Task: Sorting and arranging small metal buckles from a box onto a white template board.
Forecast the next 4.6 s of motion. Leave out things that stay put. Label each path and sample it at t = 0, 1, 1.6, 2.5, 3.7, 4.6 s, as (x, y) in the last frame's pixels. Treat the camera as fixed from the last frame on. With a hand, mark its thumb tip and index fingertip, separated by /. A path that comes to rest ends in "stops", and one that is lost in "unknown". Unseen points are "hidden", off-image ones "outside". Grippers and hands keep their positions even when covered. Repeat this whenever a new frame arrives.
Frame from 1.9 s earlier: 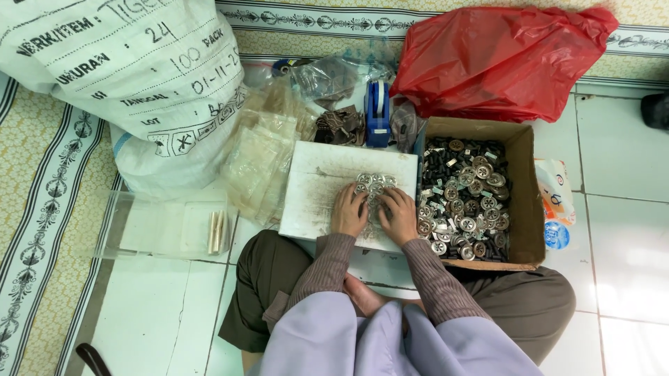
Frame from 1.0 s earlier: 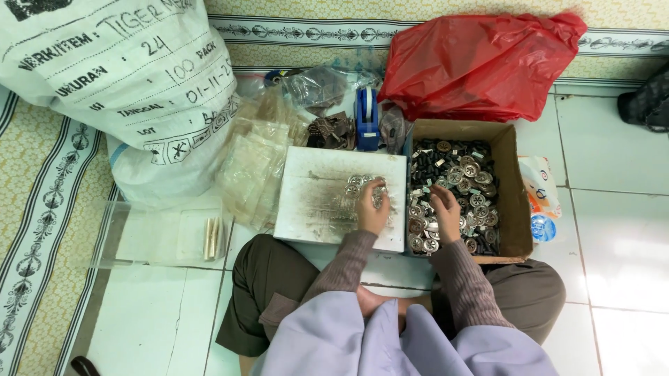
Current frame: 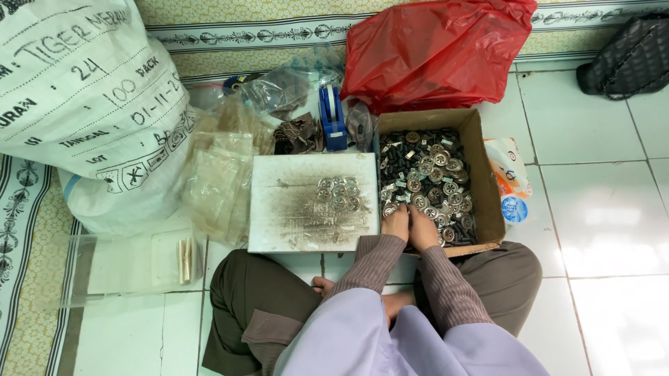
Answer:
round silver metal buckle: hidden (403, 199) (404, 201) (325, 208) stops
round silver metal buckle: hidden (418, 201) (420, 202) (340, 206) stops
left hand: (398, 219)/(400, 208) (405, 202)/(406, 198) (410, 203)/(408, 194) (324, 214)/(317, 206) (322, 208)/(315, 197) (402, 218)/(401, 214)
right hand: (407, 226)/(409, 207) (417, 205)/(418, 201) (423, 203)/(423, 201) (334, 211)/(334, 203) (363, 199)/(361, 188) (409, 215)/(413, 206)

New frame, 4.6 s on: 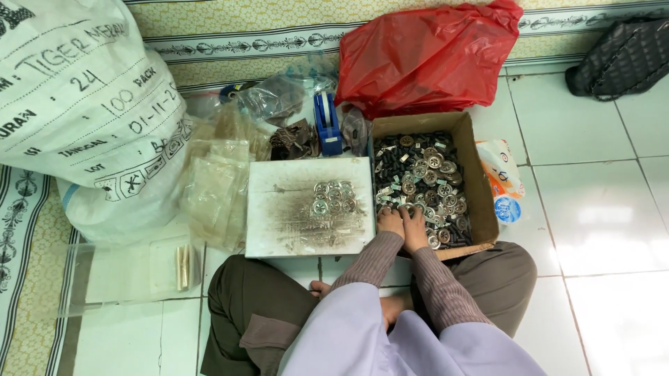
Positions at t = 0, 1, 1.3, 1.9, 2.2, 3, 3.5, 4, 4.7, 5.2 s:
small clear plastic bag: hidden hidden hidden hidden hidden hidden hidden hidden (194, 219) (206, 236)
round silver metal buckle: hidden (403, 205) (400, 207) (403, 209) (385, 206) hidden hidden hidden hidden hidden
left hand: (394, 217)/(392, 213) (402, 207)/(400, 203) (401, 207)/(401, 201) (407, 211)/(407, 205) (383, 210)/(384, 205) (304, 209)/(306, 203) (306, 212)/(299, 202) (213, 223)/(210, 217) (208, 226)/(200, 215) (229, 231)/(221, 225)
right hand: (399, 214)/(403, 205) (414, 208)/(413, 199) (423, 204)/(423, 198) (417, 200)/(416, 196) (394, 203)/(395, 196) (318, 221)/(316, 201) (316, 223)/(314, 203) (218, 228)/(215, 216) (184, 226)/(191, 217) (219, 212)/(208, 212)

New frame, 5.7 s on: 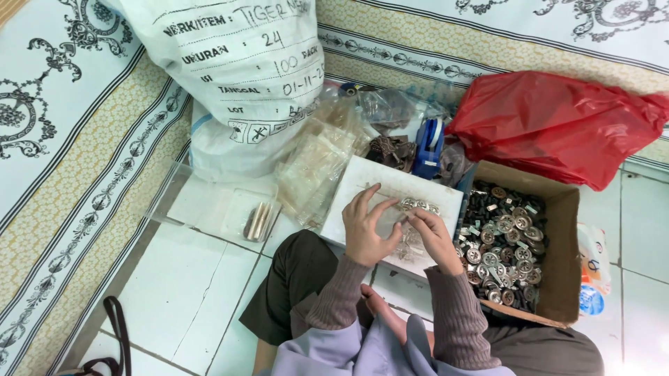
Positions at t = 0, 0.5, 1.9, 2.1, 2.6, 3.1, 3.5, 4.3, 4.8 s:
small clear plastic bag: (389, 221) (385, 213) (370, 231) (374, 229) (371, 227) (346, 213) (361, 218) (376, 223) (376, 224)
round silver metal buckle: hidden hidden (410, 213) (421, 222) (411, 219) hidden hidden hidden hidden
left hand: (400, 224)/(399, 202) (388, 216)/(385, 214) (393, 221)/(390, 217) (397, 222)/(393, 218) (401, 223)/(397, 217) (340, 205)/(334, 206) (385, 205)/(381, 202) (395, 219)/(391, 217) (400, 220)/(396, 218)
right hand: (410, 215)/(399, 222) (417, 220)/(423, 209) (410, 216)/(414, 213) (426, 225)/(431, 218) (415, 226)/(418, 222) (429, 217)/(439, 205) (411, 219)/(422, 207) (410, 219)/(415, 211) (416, 223)/(420, 210)

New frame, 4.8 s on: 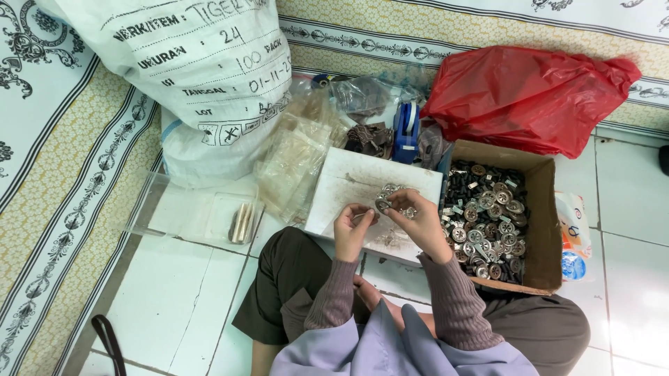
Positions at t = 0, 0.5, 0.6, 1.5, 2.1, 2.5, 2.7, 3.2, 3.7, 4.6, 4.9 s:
small clear plastic bag: (348, 217) (349, 219) (330, 214) (338, 199) (359, 205) (355, 205) (336, 197) (354, 197) (362, 200) (343, 195) (334, 188)
round silver metal buckle: (384, 205) (363, 227) hidden hidden hidden hidden hidden hidden hidden hidden hidden
round silver metal buckle: hidden hidden hidden (395, 195) (411, 209) hidden hidden hidden hidden hidden hidden
round silver metal buckle: hidden hidden hidden hidden hidden hidden (388, 190) (389, 190) (408, 186) hidden hidden
left hand: (371, 211)/(368, 209) (357, 209)/(351, 208) (329, 202)/(325, 201) (385, 200)/(382, 197) (403, 209)/(399, 206) (384, 200)/(381, 197) (349, 187)/(346, 184) (377, 196)/(372, 190) (388, 201)/(384, 196) (346, 185)/(344, 182) (340, 175)/(339, 172)
right hand: (385, 212)/(388, 199) (382, 211)/(383, 198) (396, 205)/(396, 196) (384, 201)/(395, 192) (411, 217)/(416, 208) (406, 199)/(407, 193) (404, 192)/(406, 185) (387, 196)/(394, 184) (413, 186)/(417, 180) (415, 194)/(419, 187) (409, 207)/(414, 200)

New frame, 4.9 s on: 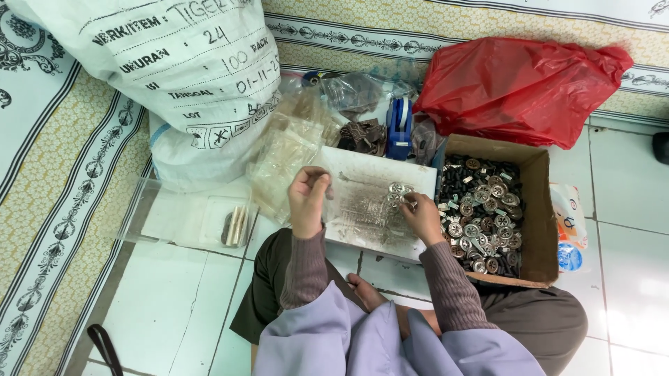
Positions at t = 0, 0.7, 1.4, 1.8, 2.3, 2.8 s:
small clear plastic bag: (322, 190) (352, 210) (353, 209) (351, 210) (322, 196) (351, 207)
round silver metal buckle: hidden (396, 197) (396, 190) (384, 204) hidden hidden
left hand: (327, 177)/(326, 173) (380, 205)/(375, 201) (381, 206)/(377, 202) (381, 206)/(378, 202) (321, 180)/(316, 176) (385, 201)/(381, 197)
right hand: (401, 206)/(406, 198) (391, 206)/(400, 193) (400, 194)/(404, 193) (382, 199)/(389, 192) (399, 205)/(403, 197) (391, 207)/(397, 193)

